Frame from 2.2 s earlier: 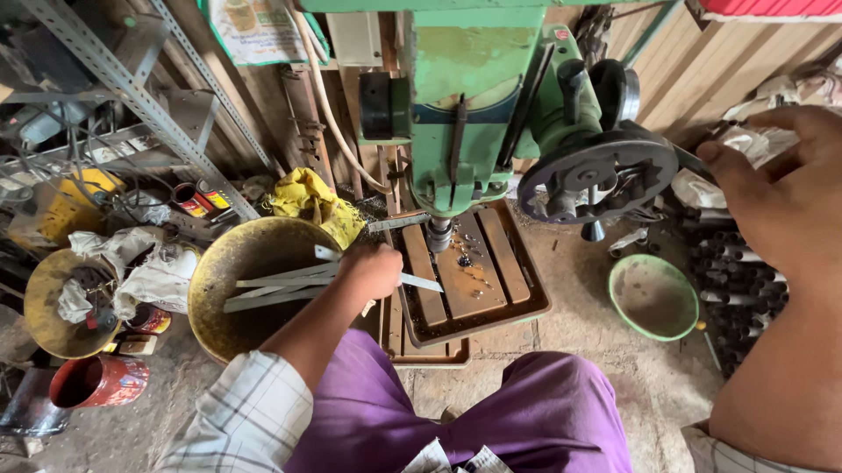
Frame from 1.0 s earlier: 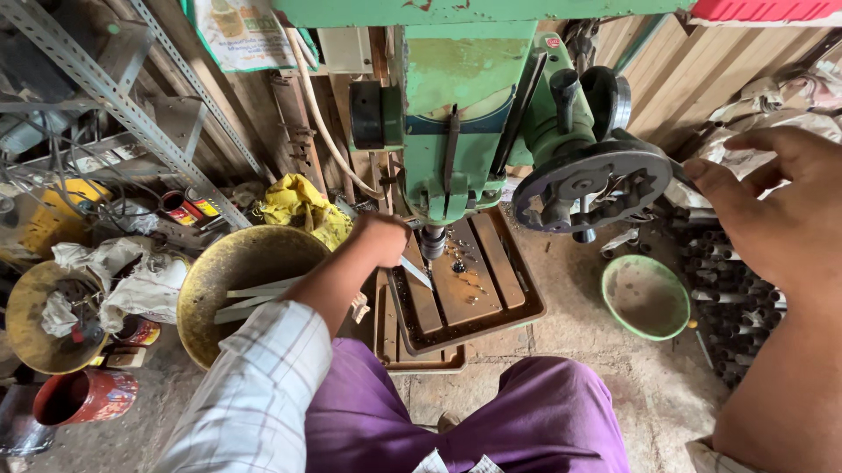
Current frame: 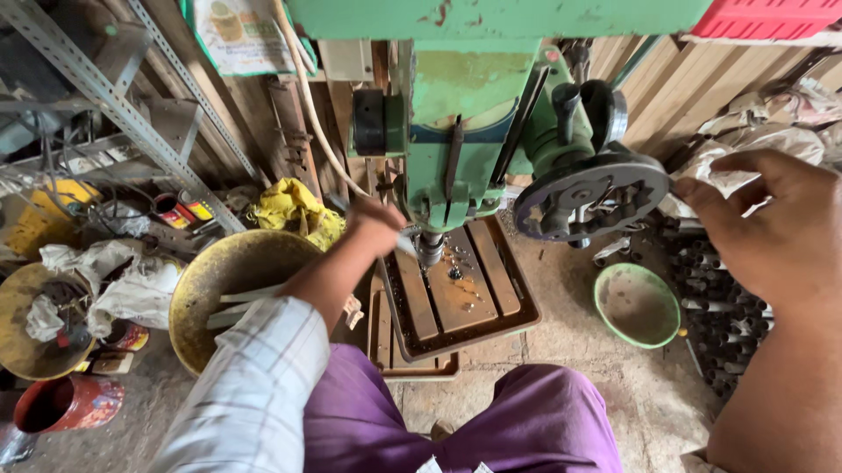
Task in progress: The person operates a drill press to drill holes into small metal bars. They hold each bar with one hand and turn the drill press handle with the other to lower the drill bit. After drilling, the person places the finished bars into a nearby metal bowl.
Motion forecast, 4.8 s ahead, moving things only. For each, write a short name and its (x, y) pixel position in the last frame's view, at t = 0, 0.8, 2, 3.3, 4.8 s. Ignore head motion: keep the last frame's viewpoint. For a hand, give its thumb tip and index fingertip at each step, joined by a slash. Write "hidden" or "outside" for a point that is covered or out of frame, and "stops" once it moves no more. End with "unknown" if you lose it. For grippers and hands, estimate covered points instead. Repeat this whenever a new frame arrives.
flat metal bar: (384, 234) (317, 197) (371, 288) stops
drill press feed handle: (671, 185) (671, 191) (696, 201) (646, 224) (616, 234)
left hand: (382, 233)/(375, 233) (327, 203)/(316, 207) (377, 293)/(373, 288) stops
right hand: (695, 187)/(718, 173) (688, 190)/(708, 182) (703, 183)/(733, 171) (645, 244)/(651, 230) (603, 245)/(605, 246)

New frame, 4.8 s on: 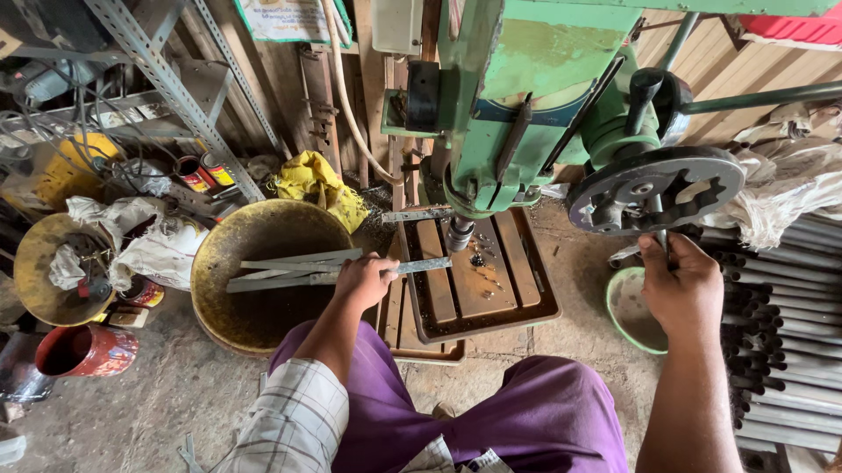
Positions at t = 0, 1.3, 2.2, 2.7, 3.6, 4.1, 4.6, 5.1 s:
flat metal bar: (392, 269) (393, 269) (393, 267) (396, 267) (397, 266) (390, 263) (294, 326) hidden
drill press feed handle: (659, 230) (643, 233) (636, 230) (636, 231) (626, 223) (666, 223) (671, 220) (683, 237)
left hand: (393, 272)/(396, 264) (392, 272)/(396, 264) (405, 270)/(406, 260) (402, 272)/(407, 258) (404, 271)/(404, 261) (399, 269)/(402, 257) (294, 340)/(291, 324) (298, 307)/(294, 296)
right hand: (644, 240)/(645, 242) (633, 234)/(633, 237) (619, 232)/(622, 249) (621, 229)/(621, 247) (611, 224)/(614, 244) (652, 248)/(663, 271) (647, 248)/(657, 279) (659, 254)/(668, 291)

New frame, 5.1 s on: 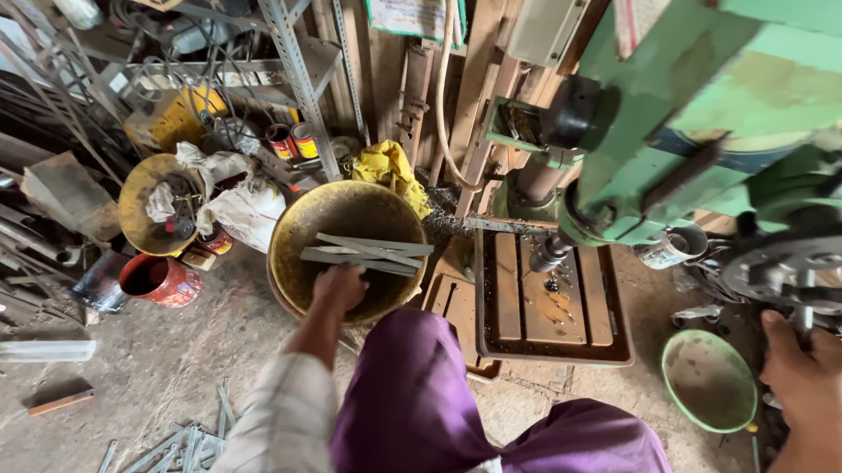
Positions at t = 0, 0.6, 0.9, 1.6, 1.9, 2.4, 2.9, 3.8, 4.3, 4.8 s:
flat metal bar: hidden (353, 257) (377, 260) (466, 273) stops
drill press feed handle: (805, 309) (802, 318) (792, 304) (780, 293) (784, 295) (781, 294) (778, 292) (761, 288) (754, 284) (748, 286)
left hand: (364, 284)/(361, 272) (363, 263)/(359, 269) (369, 254)/(366, 269) (482, 275)/(465, 276) (493, 269)/(474, 263) (490, 269)/(473, 266) (491, 267)/(473, 266) (492, 267)/(470, 264) (479, 275)/(475, 267) (478, 275)/(476, 268)
right hand: (770, 320)/(771, 363) (761, 315)/(772, 351) (749, 310)/(761, 321) (748, 301)/(765, 336) (749, 305)/(764, 340) (747, 305)/(760, 334) (740, 301)/(753, 335) (739, 290)/(736, 305) (734, 283)/(730, 306) (734, 284)/(728, 311)

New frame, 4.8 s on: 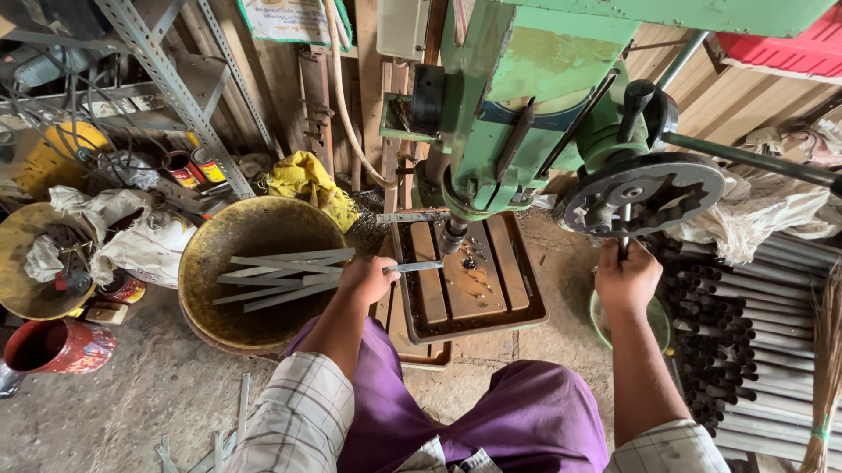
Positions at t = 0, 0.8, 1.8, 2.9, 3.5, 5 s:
flat metal bar: (387, 269) (385, 269) (388, 271) (384, 250) (385, 277) (389, 268)
drill press feed handle: (624, 236) (619, 235) (657, 233) (652, 228) (652, 235) (631, 235)
left hand: (398, 275)/(396, 269) (398, 273)/(395, 267) (398, 275)/(397, 271) (387, 257)/(394, 255) (396, 275)/(389, 273) (400, 270)/(392, 268)
right hand: (612, 238)/(613, 262) (610, 233)/(610, 259) (636, 259)/(652, 284) (626, 248)/(640, 265) (625, 254)/(641, 273) (615, 238)/(618, 253)

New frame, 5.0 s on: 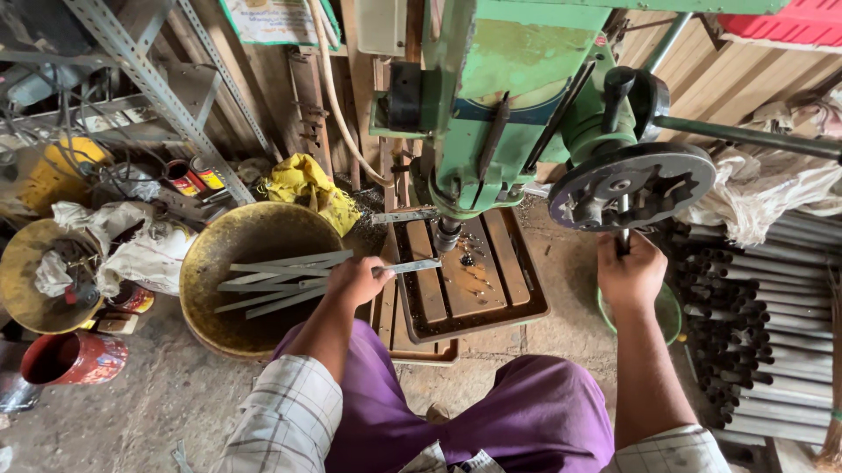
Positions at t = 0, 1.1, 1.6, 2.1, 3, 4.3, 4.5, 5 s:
flat metal bar: (382, 271) (377, 270) (376, 271) (345, 287) hidden hidden hidden hidden
flat metal bar: hidden hidden hidden hidden (290, 289) (388, 271) stops
drill press feed handle: (624, 230) (612, 227) (605, 231) (652, 231) (677, 245) (649, 234) (649, 235) (639, 236)
left hand: (392, 273)/(385, 271) (388, 275)/(384, 273) (384, 275)/(383, 272) (359, 288)/(354, 286) (309, 299)/(314, 300) (400, 265)/(398, 267) stops
right hand: (607, 233)/(611, 248) (599, 226)/(604, 250) (587, 226)/(595, 241) (630, 257)/(652, 285) (644, 260)/(666, 297) (620, 253)/(642, 278) (616, 251)/(637, 269) (610, 246)/(627, 268)

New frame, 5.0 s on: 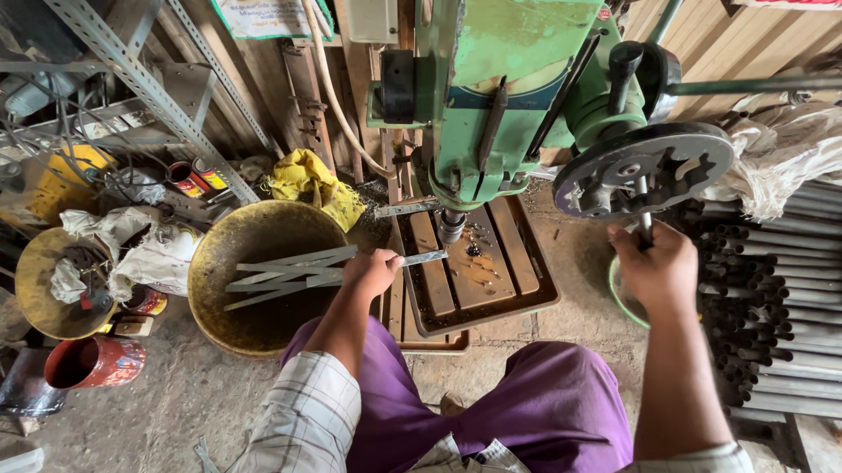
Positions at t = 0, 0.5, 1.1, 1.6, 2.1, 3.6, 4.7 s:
flat metal bar: (389, 264) (387, 261) (390, 261) (388, 262) (387, 261) (368, 238) (387, 264)
drill press feed handle: (645, 218) (629, 211) (627, 207) (624, 209) (622, 206) (651, 197) (659, 208)
left hand: (401, 257)/(398, 261) (402, 263)/(396, 258) (398, 264)/(397, 258) (397, 265)/(395, 258) (398, 264)/(396, 256) (359, 240)/(372, 228) (400, 260)/(395, 259)
right hand: (614, 229)/(633, 251) (608, 213)/(615, 227) (612, 208)/(618, 228) (607, 209)/(615, 228) (606, 208)/(615, 228) (626, 228)/(649, 245) (627, 233)/(656, 257)

